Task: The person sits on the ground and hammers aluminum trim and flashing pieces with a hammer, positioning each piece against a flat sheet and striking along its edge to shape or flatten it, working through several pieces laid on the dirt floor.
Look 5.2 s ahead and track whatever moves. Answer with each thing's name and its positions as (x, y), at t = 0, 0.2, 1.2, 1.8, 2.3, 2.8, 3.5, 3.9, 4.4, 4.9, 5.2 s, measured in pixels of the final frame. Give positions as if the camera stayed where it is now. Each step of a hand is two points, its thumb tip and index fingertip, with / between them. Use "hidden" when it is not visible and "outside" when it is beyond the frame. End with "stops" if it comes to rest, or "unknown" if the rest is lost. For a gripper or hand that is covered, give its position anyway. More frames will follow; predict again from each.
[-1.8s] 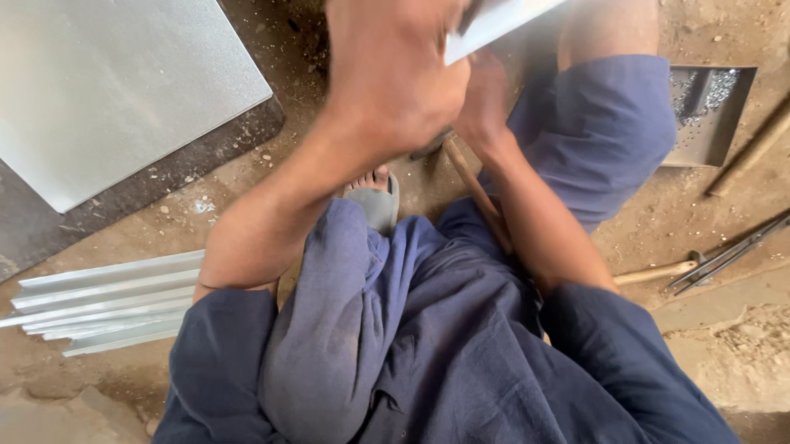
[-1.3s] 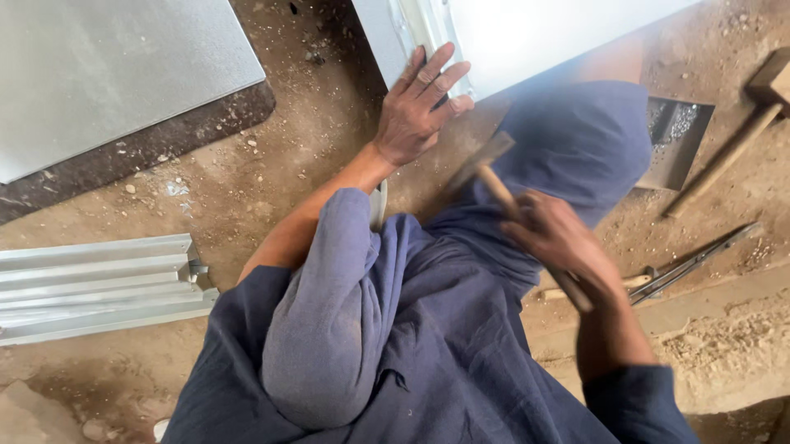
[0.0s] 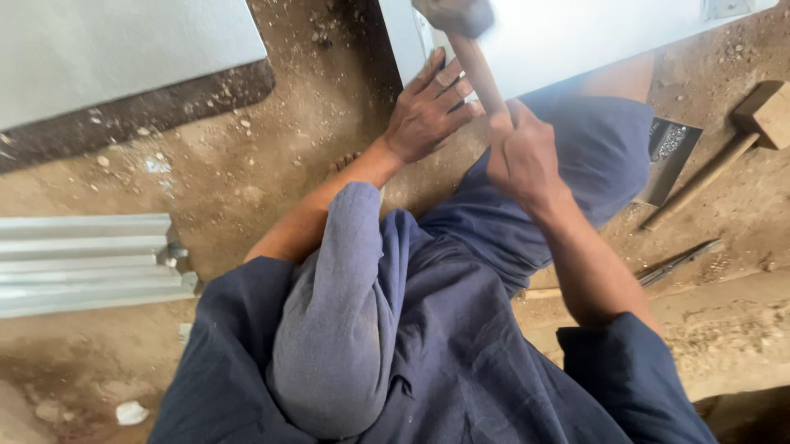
metal-headed hammer with wooden handle: (478, 72) (465, 69) (472, 59) (469, 69) (495, 71) (464, 40) (472, 49) (481, 78) (497, 48) (445, 169) (467, 190)
metal sheet with attached channel strips: (562, 31) (556, 30) (562, 23) (569, 21) (583, 23) (562, 4) (567, 10) (562, 23) outside outside outside
left hand: (465, 110)/(475, 109) (466, 110)/(475, 107) (462, 106)/(476, 103) (463, 106)/(476, 101) (465, 102)/(477, 97) (457, 100)/(477, 95) (463, 101)/(475, 95) (461, 104)/(474, 96) (450, 103)/(478, 94) outside (412, 31)/outside
right hand: (496, 116)/(496, 123) (491, 109)/(494, 121) (491, 114)/(497, 122) (494, 107)/(494, 109) (508, 99)/(502, 100) (486, 98)/(489, 111) (494, 106)/(491, 108) (492, 99)/(492, 104) (502, 113)/(501, 138) (449, 169)/(465, 157) (500, 110)/(478, 123)

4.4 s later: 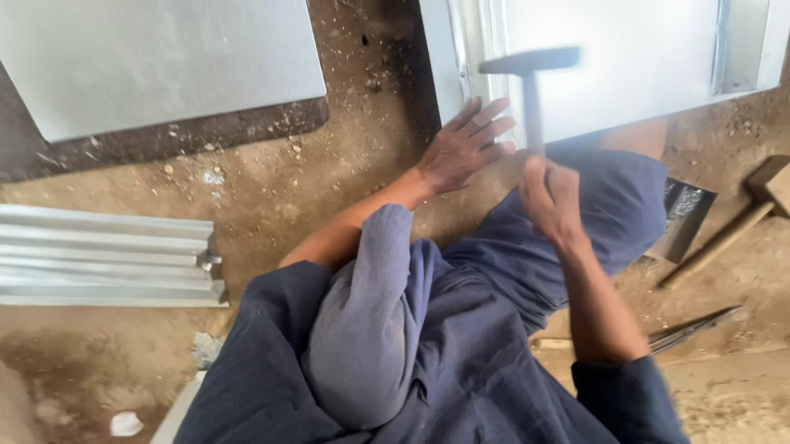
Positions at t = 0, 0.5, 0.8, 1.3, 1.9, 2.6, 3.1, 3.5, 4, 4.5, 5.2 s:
metal-headed hammer with wooden handle: (532, 113) (477, 211) (496, 231) stops
metal sheet with attached channel strips: (599, 52) (589, 50) (568, 52) outside outside (451, 51) (432, 73) (438, 60) outside (446, 64) (412, 91)
left hand: (483, 155)/(509, 150) (461, 61)/outside (455, 93)/(466, 40) (484, 125)/(459, 71) (520, 69)/(517, 34) (402, 105)/(450, 107) (415, 114)/(452, 118) (409, 112)/(453, 114) (407, 110)/(449, 106) (412, 113)/(448, 117) (427, 128)/(454, 115)
right hand: (530, 167)/(527, 189) (476, 213)/(492, 204) (527, 165)/(506, 175) (601, 122)/(594, 133) (680, 170)/(677, 176) (631, 215)/(635, 202) (635, 223)/(644, 204) (636, 224)/(645, 221) (663, 221)/(663, 219) (519, 176)/(518, 172) (475, 128)/(483, 117)

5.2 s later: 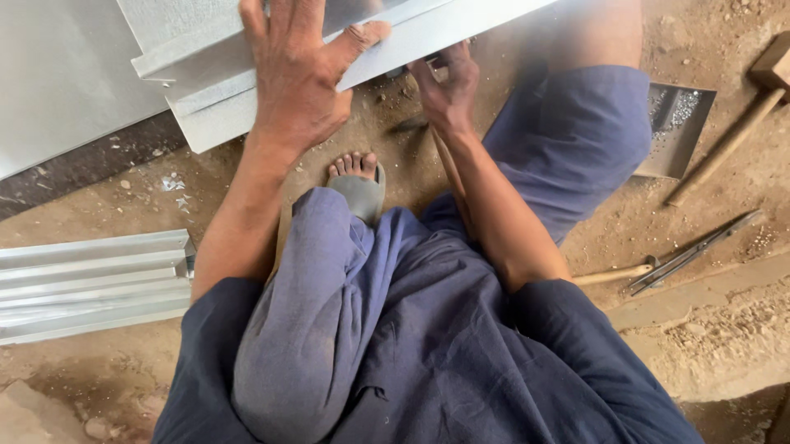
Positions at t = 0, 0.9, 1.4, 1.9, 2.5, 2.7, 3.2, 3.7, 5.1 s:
metal-headed hammer with wooden handle: (444, 160) (454, 97) (450, 73) (450, 33) (444, 23) (435, 47) (488, 77) (664, 63) (437, 137)
metal sheet with attached channel strips: (333, 27) (352, 31) (361, 13) outside outside outside (369, 0) (371, 22) outside
left hand: (353, 64)/(376, 39) (348, 66)/(383, 59) (353, 66)/(380, 56) (343, 33)/(379, 9) (338, 37)/(368, 22) (345, 34)/(375, 18) (369, 52)/(390, 44) (367, 50)/(383, 48) (221, 62)/(247, 77)
right hand: (422, 59)/(429, 44) (466, 132)/(465, 153) (460, 121)/(460, 139) (467, 72)/(484, 104) (439, 70)/(458, 83) (434, 92)/(456, 108) (494, 140)/(484, 154) (523, 151)/(523, 134) (452, 9)/(448, 7)

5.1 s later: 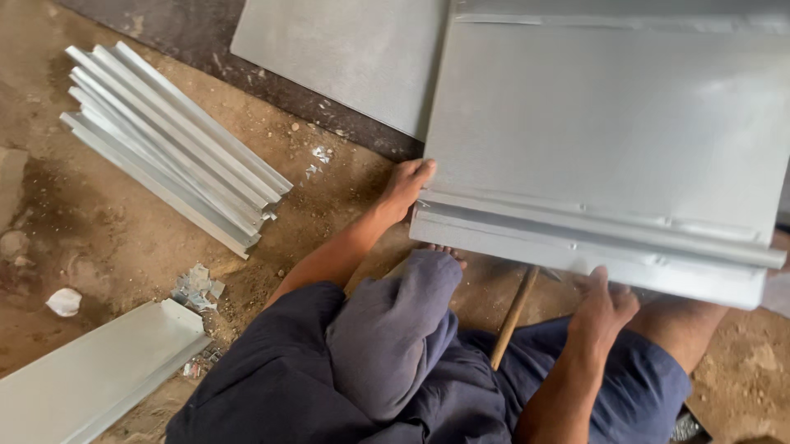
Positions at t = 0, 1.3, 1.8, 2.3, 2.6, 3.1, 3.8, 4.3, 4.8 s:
metal-headed hammer with wooden handle: (518, 306) (518, 306) (518, 306) (518, 306) (518, 306) (518, 306) (518, 306) (529, 333) (613, 283)
metal sheet with attached channel strips: (605, 130) (570, 173) (521, 161) (533, 158) (519, 156) (492, 119) (482, 119) (485, 153) (487, 161)
left hand: (437, 157)/(437, 174) (524, 302)/(530, 304) (515, 271)/(573, 263) (513, 260)/(547, 277) (521, 231)/(561, 254) (529, 236)/(559, 240) (595, 251)/(650, 203) (536, 250)/(566, 251) (541, 251)/(566, 251)
right hand: (603, 267)/(598, 262) (637, 427)/(644, 424) (649, 435)/(645, 439) (639, 390)/(636, 386) (551, 304)/(551, 299) (533, 282)/(536, 278) (596, 226)/(598, 222) (506, 348)/(506, 353) (595, 321)/(572, 333)

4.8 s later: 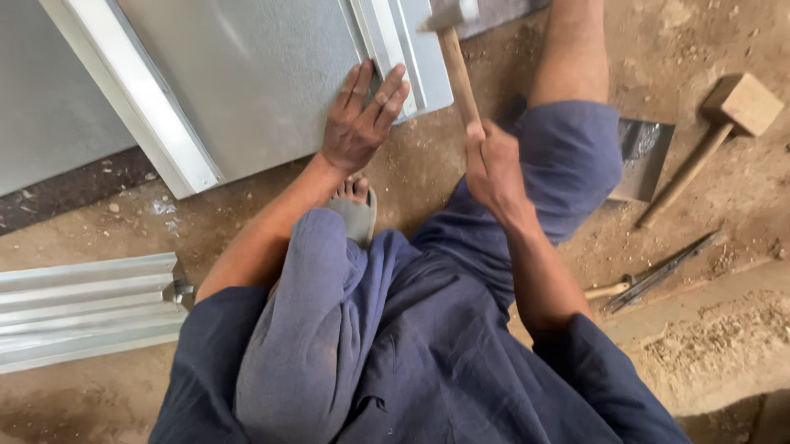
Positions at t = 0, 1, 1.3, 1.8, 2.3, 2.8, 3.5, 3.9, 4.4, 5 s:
metal-headed hammer with wooden handle: (458, 74) (444, 50) (454, 49) (441, 43) (460, 82) (452, 180) (452, 180) (452, 180) (452, 180) (440, 166)
metal sheet with attached channel strips: (253, 68) (259, 78) (258, 75) (257, 70) (254, 69) (263, 54) outside (285, 68) (284, 67) (286, 86)
left hand: (389, 101)/(403, 82) (395, 105)/(404, 84) (395, 101)/(403, 82) (394, 102)/(402, 81) (399, 103)/(405, 82) (366, 111)/(404, 95) (391, 106)/(434, 101) (399, 112)/(430, 107) (401, 97)/(448, 97) (406, 112)/(447, 106)
right hand: (471, 125)/(468, 151) (456, 103)/(453, 109) (469, 96)/(458, 129) (454, 84)/(454, 108) (464, 118)/(464, 149) (493, 166)/(514, 143) (593, 168)/(591, 167) (652, 145)/(639, 151) (421, 119)/(421, 119) (424, 193)/(444, 156)

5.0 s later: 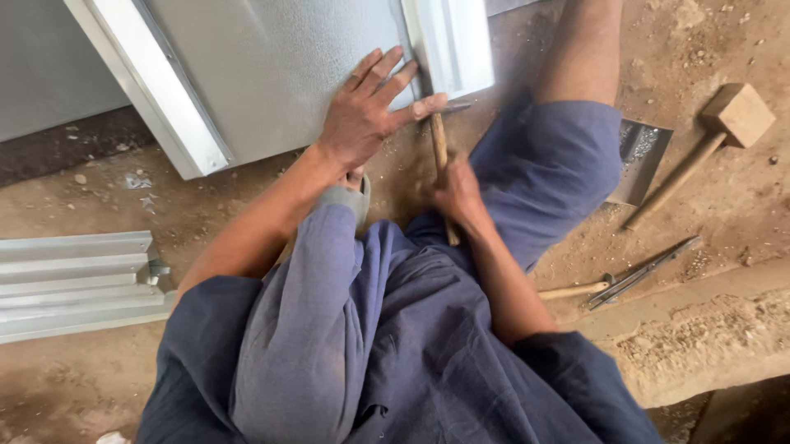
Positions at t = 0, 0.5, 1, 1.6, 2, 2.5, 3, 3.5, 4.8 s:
metal-headed hammer with wooden handle: (441, 158) (500, 130) (440, 57) (463, 79) (439, 59) (455, 61) (441, 30) (623, 112) (435, 177)
metal sheet with attached channel strips: (284, 62) (277, 61) (285, 68) (287, 75) (287, 69) (289, 66) (281, 49) (290, 68) (267, 27)
left hand: (412, 99)/(456, 98) (411, 105)/(441, 101) (410, 106)/(443, 97) (411, 104)/(445, 93) (405, 108)/(440, 93) (409, 103)/(445, 92) (408, 101)/(443, 94) (413, 102)/(445, 93) (409, 90)/(433, 59)
right hand: (420, 183)/(443, 146) (503, 178)/(490, 194) (459, 108)/(457, 113) (467, 113)/(456, 108) (451, 116)/(454, 128) (473, 106)/(454, 140) (470, 109)/(468, 110) (517, 148)/(499, 137) (603, 177)/(588, 160)

